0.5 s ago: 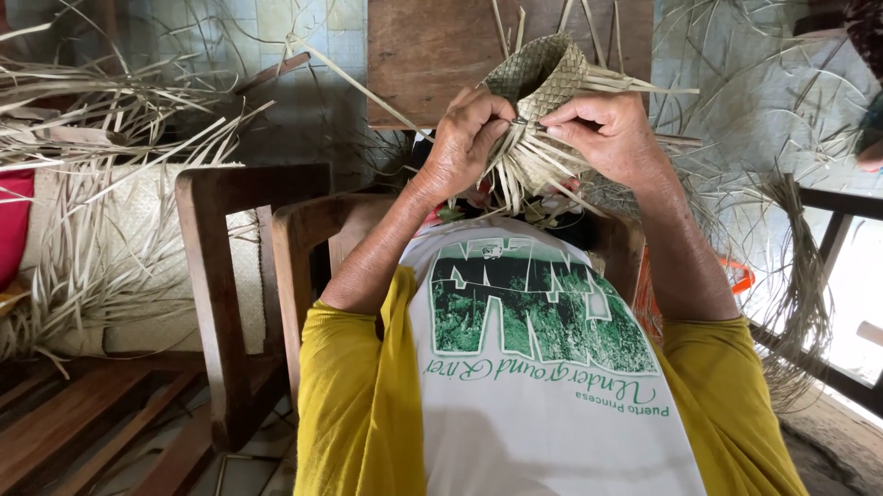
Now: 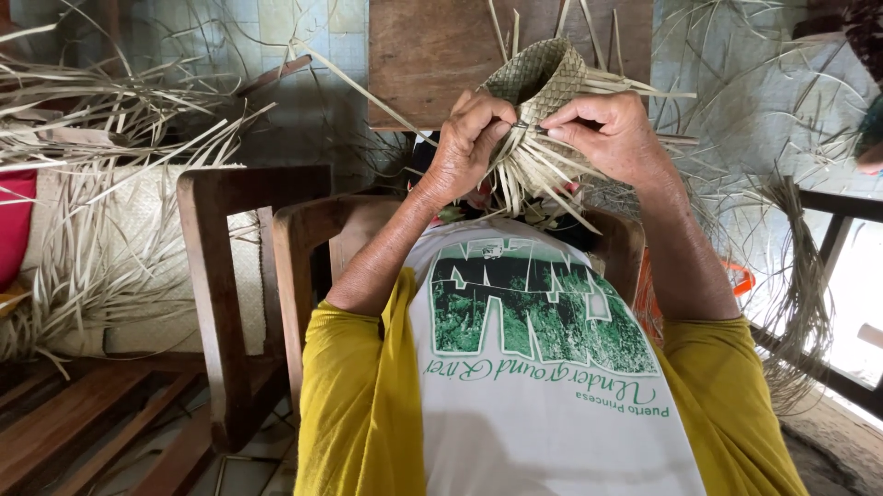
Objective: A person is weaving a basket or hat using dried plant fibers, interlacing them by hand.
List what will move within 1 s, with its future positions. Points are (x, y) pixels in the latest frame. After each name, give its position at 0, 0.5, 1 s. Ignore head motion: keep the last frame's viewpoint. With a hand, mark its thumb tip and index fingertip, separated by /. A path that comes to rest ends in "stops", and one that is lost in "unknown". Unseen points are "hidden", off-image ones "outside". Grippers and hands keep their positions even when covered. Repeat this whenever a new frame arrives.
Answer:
left hand: (508, 122)/(511, 127) (517, 128)/(513, 122) (506, 102)/(503, 115)

